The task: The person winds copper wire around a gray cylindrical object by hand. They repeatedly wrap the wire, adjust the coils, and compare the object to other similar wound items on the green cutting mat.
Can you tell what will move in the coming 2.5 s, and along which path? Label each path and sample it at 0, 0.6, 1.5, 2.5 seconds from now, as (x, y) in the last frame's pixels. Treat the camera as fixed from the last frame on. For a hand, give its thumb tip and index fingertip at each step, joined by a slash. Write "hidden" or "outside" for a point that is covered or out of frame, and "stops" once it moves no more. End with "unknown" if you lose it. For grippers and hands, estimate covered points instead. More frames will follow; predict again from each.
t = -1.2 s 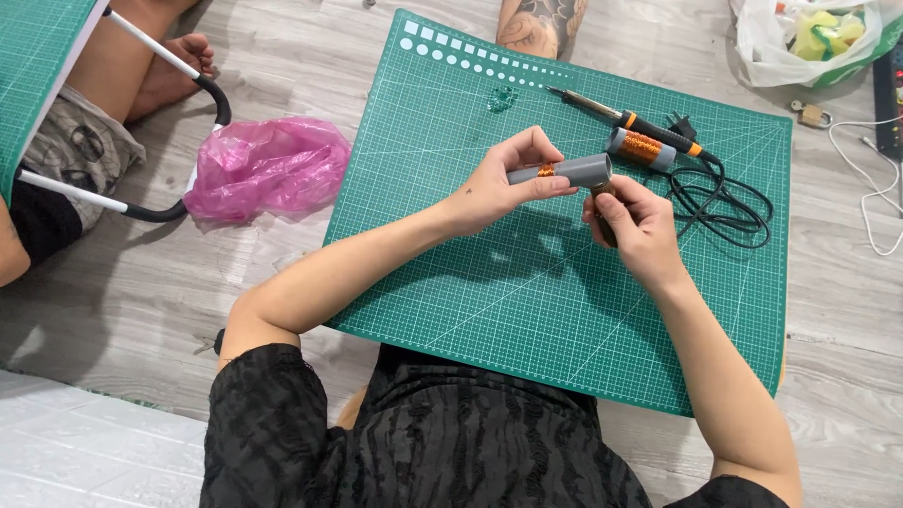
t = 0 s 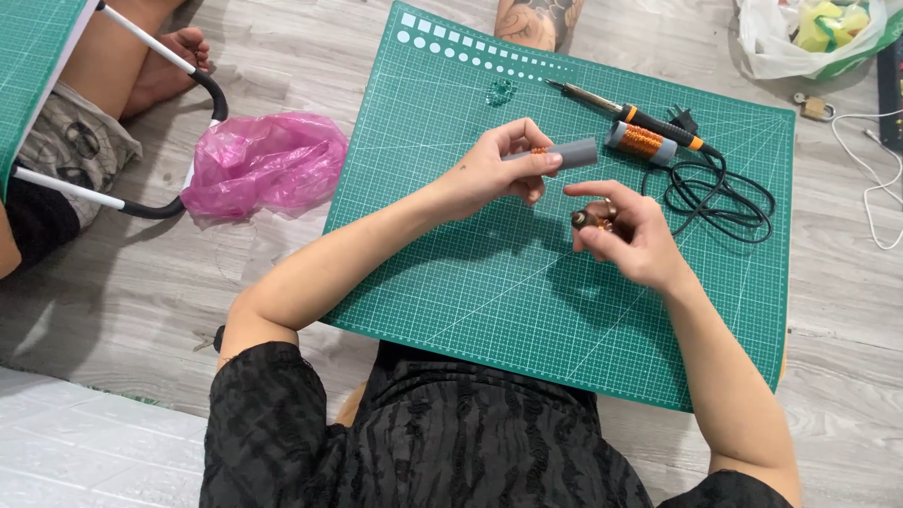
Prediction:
gray tube with narrow copper winding: (550, 157) (555, 163) (551, 142) (511, 98)
dark brown spool of copper wire: (597, 216) (586, 246) (589, 215) (625, 198)
left hand: (553, 160)/(549, 154) (563, 169)/(551, 153) (550, 137)/(545, 139) (522, 105)/(504, 96)
right hand: (584, 231)/(567, 191) (560, 256)/(556, 219) (574, 206)/(566, 188) (602, 209)/(603, 180)

